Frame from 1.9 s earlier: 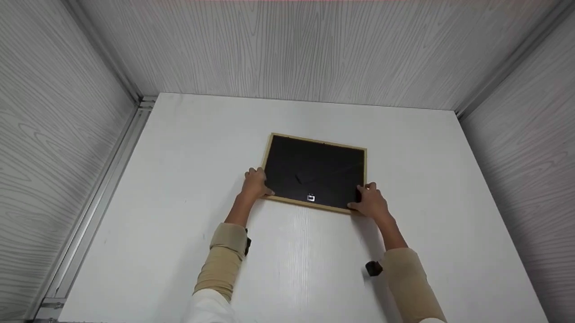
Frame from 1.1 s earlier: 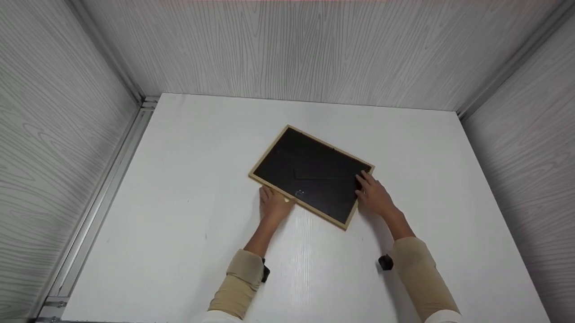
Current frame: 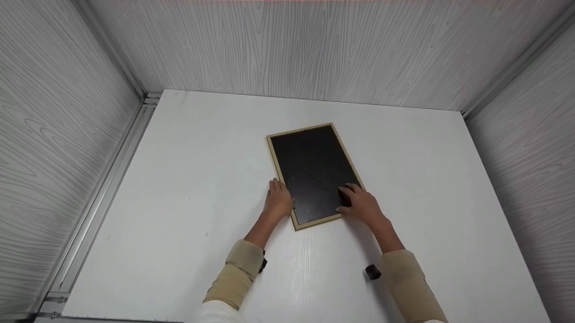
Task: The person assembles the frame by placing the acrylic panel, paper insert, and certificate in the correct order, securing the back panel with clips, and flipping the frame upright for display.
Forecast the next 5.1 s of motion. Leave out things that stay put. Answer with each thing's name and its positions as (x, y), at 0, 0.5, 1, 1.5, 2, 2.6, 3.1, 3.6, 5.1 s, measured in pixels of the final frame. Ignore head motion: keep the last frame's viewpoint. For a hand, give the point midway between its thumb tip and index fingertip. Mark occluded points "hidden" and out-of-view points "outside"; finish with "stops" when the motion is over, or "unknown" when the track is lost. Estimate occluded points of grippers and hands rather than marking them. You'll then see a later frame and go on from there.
left hand: (282, 184) (283, 193) (282, 192) (281, 191) (282, 192) (298, 207) (294, 209) (286, 184) (282, 189)
right hand: (335, 195) (333, 196) (332, 197) (331, 196) (331, 194) (348, 181) (354, 186) (336, 205) (333, 197)

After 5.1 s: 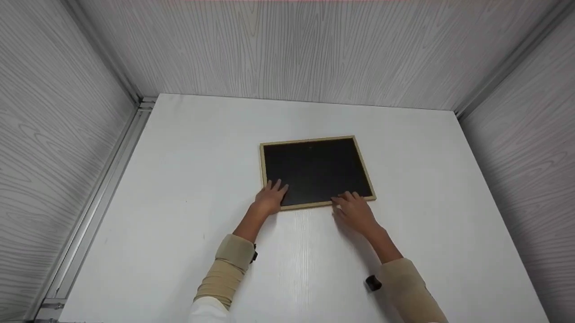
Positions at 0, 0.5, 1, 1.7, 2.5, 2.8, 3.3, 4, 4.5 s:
left hand: (279, 190) (306, 192) (308, 196) (305, 195) (305, 197) (306, 192) (305, 192) (306, 187) (308, 181)
right hand: (330, 198) (352, 191) (348, 203) (349, 197) (354, 193) stops

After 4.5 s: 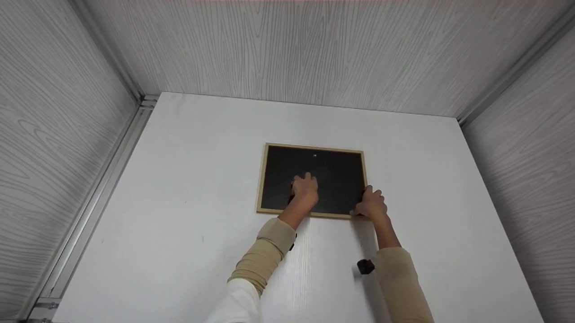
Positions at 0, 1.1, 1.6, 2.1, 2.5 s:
left hand: (308, 184) (289, 197) (287, 198) (275, 196) (268, 193)
right hand: (355, 198) (363, 190) (360, 191) (363, 193) (364, 198)

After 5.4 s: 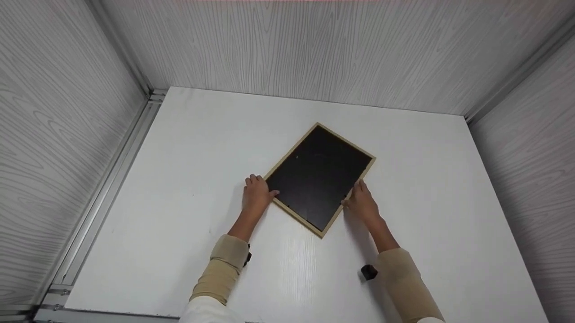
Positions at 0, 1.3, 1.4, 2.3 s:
right hand: (345, 187) (312, 194) (317, 189) (329, 178)

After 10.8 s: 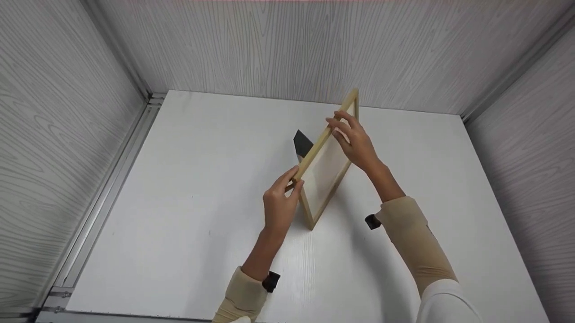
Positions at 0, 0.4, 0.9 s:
left hand: (297, 169) (293, 174) (281, 165)
right hand: (327, 120) (349, 89) (353, 96)

